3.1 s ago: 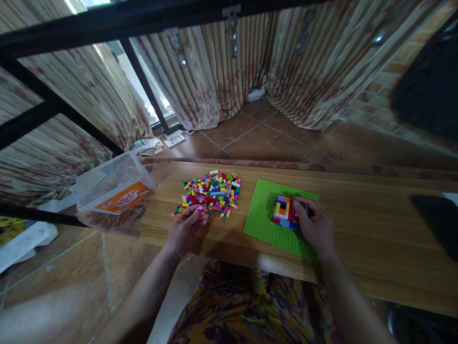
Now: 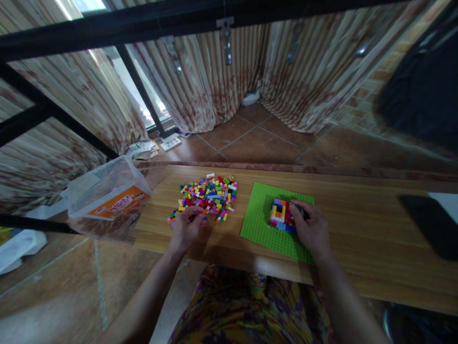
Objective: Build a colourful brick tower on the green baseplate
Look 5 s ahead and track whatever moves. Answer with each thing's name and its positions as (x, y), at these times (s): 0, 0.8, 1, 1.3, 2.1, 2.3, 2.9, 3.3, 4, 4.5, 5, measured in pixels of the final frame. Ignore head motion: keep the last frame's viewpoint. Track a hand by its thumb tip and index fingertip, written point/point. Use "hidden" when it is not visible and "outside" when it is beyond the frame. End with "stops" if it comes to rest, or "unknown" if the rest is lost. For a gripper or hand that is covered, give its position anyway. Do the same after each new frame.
small pink brick: (203, 212) (208, 209) (221, 207) (274, 221) hidden hidden hidden hidden hidden hidden hidden
left hand: (209, 213)/(204, 212) (208, 209)/(205, 211) (222, 211)/(222, 209) (267, 216)/(272, 219) (291, 220)/(294, 221) (291, 220)/(294, 222) (288, 220)/(290, 221) (286, 227)/(293, 224) (275, 233)/(281, 221) (216, 212)/(214, 206) (220, 210)/(217, 208)
right hand: (292, 207)/(290, 203) (292, 207)/(289, 203) (294, 206)/(289, 203) (308, 204)/(295, 203) (303, 204)/(294, 202) stops

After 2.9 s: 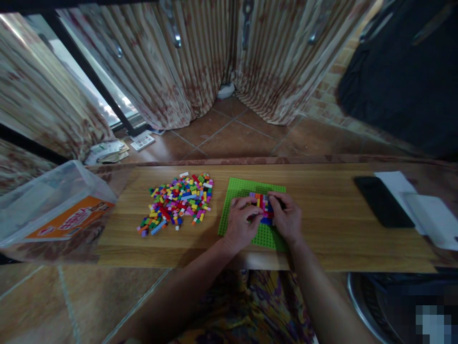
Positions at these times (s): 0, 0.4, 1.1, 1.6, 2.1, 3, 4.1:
small magenta brick: hidden hidden hidden hidden (191, 212) (269, 217) hidden
left hand: (262, 214)/(264, 214) (261, 221)/(267, 217) (250, 228)/(255, 216) (191, 215)/(189, 208) (195, 212)/(191, 210) (267, 218)/(276, 220) (274, 220)/(280, 220)
right hand: (272, 198)/(267, 195) (272, 198)/(267, 195) (274, 197)/(267, 197) (273, 197)/(267, 197) (272, 198)/(267, 196) (283, 195)/(273, 196) (281, 196)/(273, 196)

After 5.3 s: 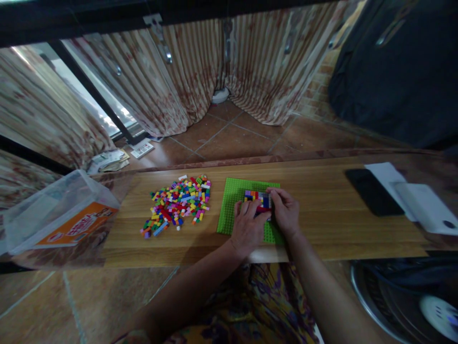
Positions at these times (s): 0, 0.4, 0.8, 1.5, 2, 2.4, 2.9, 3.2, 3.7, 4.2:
lime green brick: hidden hidden hidden hidden hidden (199, 205) (214, 216) (219, 221) (228, 226) (252, 219)
small yellow brick: hidden hidden hidden hidden hidden (201, 209) (215, 219) (218, 218) (224, 223) (209, 209)
small yellow brick: hidden hidden hidden hidden hidden (199, 212) (212, 220) (216, 218) (210, 213) (206, 209)
left hand: (264, 219)/(271, 215) (242, 228)/(252, 217) (197, 245)/(205, 237) (131, 229)/(133, 220) (139, 211)/(145, 206) (135, 215)/(131, 207) (215, 224)/(214, 211) (221, 222)/(222, 223) (226, 220)/(225, 232) (211, 211)/(210, 210)
right hand: (272, 192)/(267, 192) (272, 192)/(266, 193) (262, 172)/(259, 174) (220, 202)/(217, 192) (190, 208)/(187, 209) (203, 205)/(204, 202) (218, 219)/(216, 214) (222, 226)/(219, 216) (227, 232)/(225, 222) (255, 224)/(254, 219)

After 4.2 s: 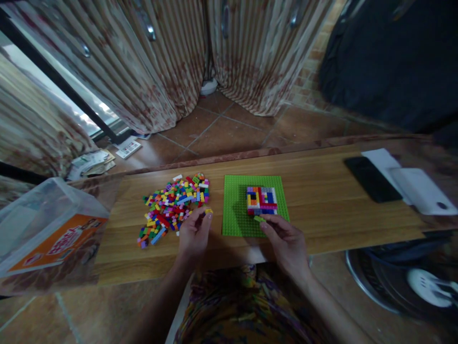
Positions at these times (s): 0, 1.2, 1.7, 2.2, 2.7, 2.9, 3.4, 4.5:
lime green brick: (258, 219) (253, 207) (250, 206) (250, 206) (252, 210) stops
small yellow brick: (210, 211) (207, 212) (220, 219) (235, 221) (238, 226) (240, 226) (240, 228) (244, 230)
small yellow brick: (208, 211) (205, 213) (214, 217) (224, 221) (236, 226) (238, 228) stops
left hand: (214, 213)/(212, 211) (209, 215)/(209, 210) (221, 219)/(220, 215) (237, 222)/(238, 223) (236, 218)/(237, 239) (238, 219)/(237, 240) (239, 224)/(240, 244) (239, 227)/(241, 243)
right hand: (263, 223)/(260, 217) (261, 209)/(266, 198) (250, 203)/(262, 188) (253, 203)/(261, 187) (239, 234)/(233, 221) (239, 233)/(235, 223) (241, 234)/(236, 226) (244, 232)/(246, 236)

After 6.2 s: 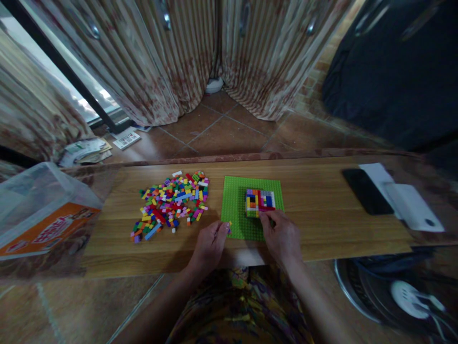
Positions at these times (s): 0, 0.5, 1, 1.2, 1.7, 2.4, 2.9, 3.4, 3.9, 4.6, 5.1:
small yellow brick: (230, 224) (229, 224) (230, 224) (229, 224) (229, 223) (250, 227) (260, 213) stops
small purple brick: (229, 231) (228, 231) (229, 230) (229, 230) (228, 230) (224, 232) (199, 208) hidden hidden hidden hidden
left hand: (228, 224)/(227, 238) (228, 224)/(226, 239) (227, 224)/(226, 239) (227, 224)/(226, 238) (227, 223)/(226, 238) (223, 224)/(222, 238) (198, 210)/(198, 208) (193, 211)/(196, 208) (195, 219)/(198, 215) (196, 223)/(196, 218) (161, 219)/(158, 209)
right hand: (262, 213)/(259, 217) (260, 207)/(266, 204) (257, 206)/(267, 203) (256, 206)/(266, 203) (259, 207)/(265, 202) (255, 228)/(247, 222) (265, 214)/(262, 213) (261, 216)/(256, 212) (262, 207)/(271, 196) (260, 208)/(269, 197) (267, 209)/(271, 200)

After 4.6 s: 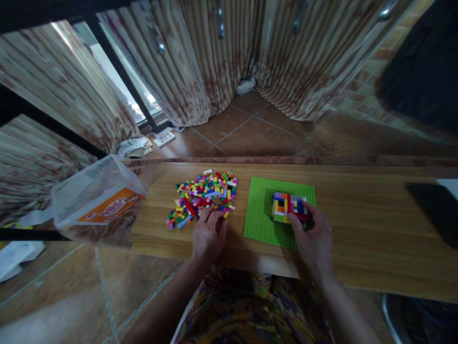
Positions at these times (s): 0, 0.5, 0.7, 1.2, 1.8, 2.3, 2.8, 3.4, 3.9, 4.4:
long red brick: (190, 208) (190, 209) (191, 209) (200, 218) (202, 214) (266, 244) (305, 218) (303, 220) (239, 198) (226, 202)
left hand: (224, 219)/(224, 215) (193, 211)/(190, 202) (197, 211)/(192, 202) (194, 209)/(194, 203) (195, 217)/(198, 213) (258, 245)/(265, 247) (261, 228)/(266, 218) (263, 229)/(270, 222) (267, 239)/(271, 231) (270, 240)/(272, 233)
right hand: (292, 215)/(303, 203) (301, 217)/(306, 208) (304, 216)/(306, 207) (328, 227)/(322, 219) (264, 246)/(257, 241) (274, 249)/(266, 240) (317, 226)/(308, 220) (309, 227)/(302, 222) (247, 199)/(242, 201) (226, 192)/(222, 194)

